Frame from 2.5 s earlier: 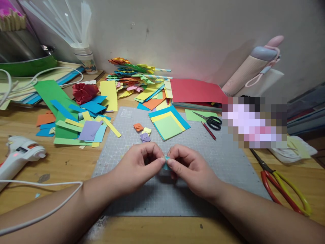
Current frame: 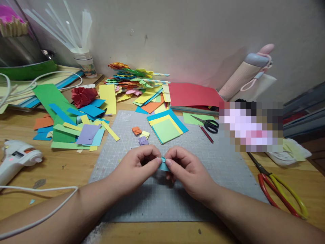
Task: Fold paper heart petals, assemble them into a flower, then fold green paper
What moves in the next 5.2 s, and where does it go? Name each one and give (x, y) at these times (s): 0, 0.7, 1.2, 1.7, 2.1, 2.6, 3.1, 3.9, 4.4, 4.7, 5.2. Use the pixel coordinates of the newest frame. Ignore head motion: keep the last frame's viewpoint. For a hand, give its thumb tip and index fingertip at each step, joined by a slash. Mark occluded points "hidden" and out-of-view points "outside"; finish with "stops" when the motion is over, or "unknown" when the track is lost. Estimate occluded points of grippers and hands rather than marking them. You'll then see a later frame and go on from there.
light blue folded paper: (164, 165) (163, 165) (163, 166) (166, 168) (167, 172) (169, 163) (169, 165) (171, 167) (171, 167) (171, 169) (171, 171)
left hand: (163, 160)/(159, 167) (161, 159)/(158, 167) (162, 160)/(158, 167) (164, 163)/(160, 171) (165, 167)/(160, 174) (165, 162)/(158, 171) (165, 158)/(162, 164) (167, 161)/(164, 165) (167, 163)/(165, 169) (166, 163)/(163, 170) (167, 164)/(163, 173)
right hand: (165, 161)/(168, 166) (165, 161)/(164, 164) (164, 160)/(166, 166) (165, 161)/(168, 169) (166, 165)/(174, 174) (165, 159)/(168, 163) (165, 160)/(169, 164) (166, 160)/(170, 164) (166, 163)/(171, 165) stops

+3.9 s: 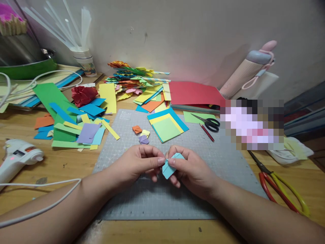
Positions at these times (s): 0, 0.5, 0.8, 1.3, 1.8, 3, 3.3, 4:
left hand: (167, 159)/(165, 164) (167, 161)/(165, 167) (167, 162)/(163, 168) (167, 163)/(164, 171) (165, 160)/(160, 170) (162, 171)/(156, 175) (160, 174)/(151, 181) (164, 160)/(159, 170)
right hand: (166, 158)/(170, 163) (166, 161)/(171, 164) (165, 161)/(171, 165) (166, 163)/(172, 166) (165, 164)/(168, 167) (165, 170)/(172, 179) (164, 175)/(170, 185) (166, 162)/(168, 171)

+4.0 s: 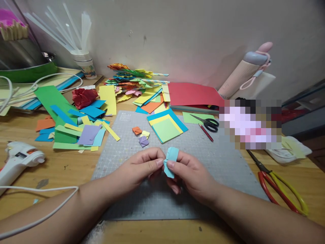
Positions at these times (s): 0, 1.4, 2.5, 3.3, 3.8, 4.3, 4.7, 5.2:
light blue folded paper: (171, 162) (169, 167) (167, 173) (166, 161) (167, 165) (165, 164) stops
left hand: (164, 160)/(158, 170) (165, 162)/(155, 174) (164, 163)/(158, 169) (164, 157)/(161, 160) (166, 162)/(164, 167) (165, 158)/(164, 161) (165, 159)/(164, 164) (163, 160)/(162, 164)
right hand: (165, 162)/(167, 171) (164, 166)/(166, 177) (162, 171)/(166, 181) (167, 155)/(167, 165) (165, 163)/(170, 162) (167, 156)/(169, 161) stops

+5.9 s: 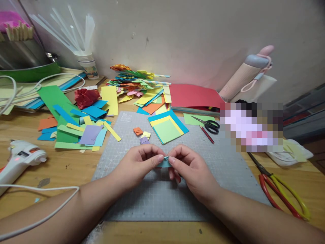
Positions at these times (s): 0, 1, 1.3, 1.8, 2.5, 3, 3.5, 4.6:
left hand: (165, 157)/(164, 160) (170, 161)/(167, 168) (166, 157)/(162, 162) (164, 156)/(163, 161) (167, 156)/(162, 163) (166, 155)/(163, 162) (165, 157)/(161, 163) (168, 165)/(165, 166)
right hand: (169, 157)/(171, 162) (166, 161)/(171, 163) (168, 157)/(171, 160) (168, 159)/(172, 162) stops

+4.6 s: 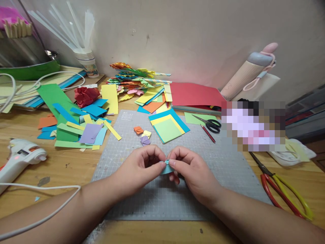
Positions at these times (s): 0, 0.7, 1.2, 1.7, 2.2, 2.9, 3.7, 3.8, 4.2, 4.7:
light blue folded paper: (167, 167) (168, 167) (167, 169) (167, 175) (168, 175) (169, 183) (170, 162) (171, 162) (173, 164) (173, 165)
left hand: (170, 164)/(166, 165) (170, 163)/(165, 164) (169, 164)/(164, 166) (172, 167)/(166, 170) (170, 167)/(165, 170) (170, 180)/(160, 180) (169, 161)/(163, 162) (169, 161)/(164, 161) (166, 160)/(166, 163) (168, 166)/(166, 167)
right hand: (167, 160)/(172, 166) (169, 160)/(174, 166) (168, 165)/(174, 170) (168, 162)/(174, 166) (168, 159)/(174, 167) (167, 172)/(173, 177) (167, 162)/(169, 169) (167, 160)/(170, 168) (169, 164)/(172, 171) (168, 165)/(172, 173)

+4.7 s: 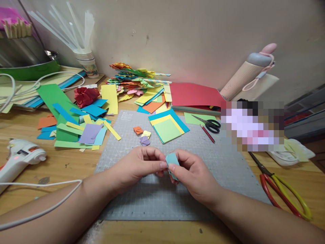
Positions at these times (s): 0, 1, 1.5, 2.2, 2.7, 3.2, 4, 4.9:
light blue folded paper: (173, 165) (171, 167) (171, 167) (172, 171) (171, 171) (170, 172) (169, 174) (173, 171)
left hand: (168, 166)/(166, 167) (169, 167)/(163, 168) (166, 166)/(162, 172) (165, 169)/(160, 175) (164, 170)/(161, 174) (162, 172)/(159, 176) (161, 177)/(155, 181) (168, 164)/(164, 173)
right hand: (168, 165)/(171, 173) (167, 166)/(171, 176) (167, 166)/(171, 175) (167, 166)/(175, 177) (168, 166)/(175, 176) (169, 169)/(177, 180) (166, 176)/(175, 187) (169, 163)/(175, 178)

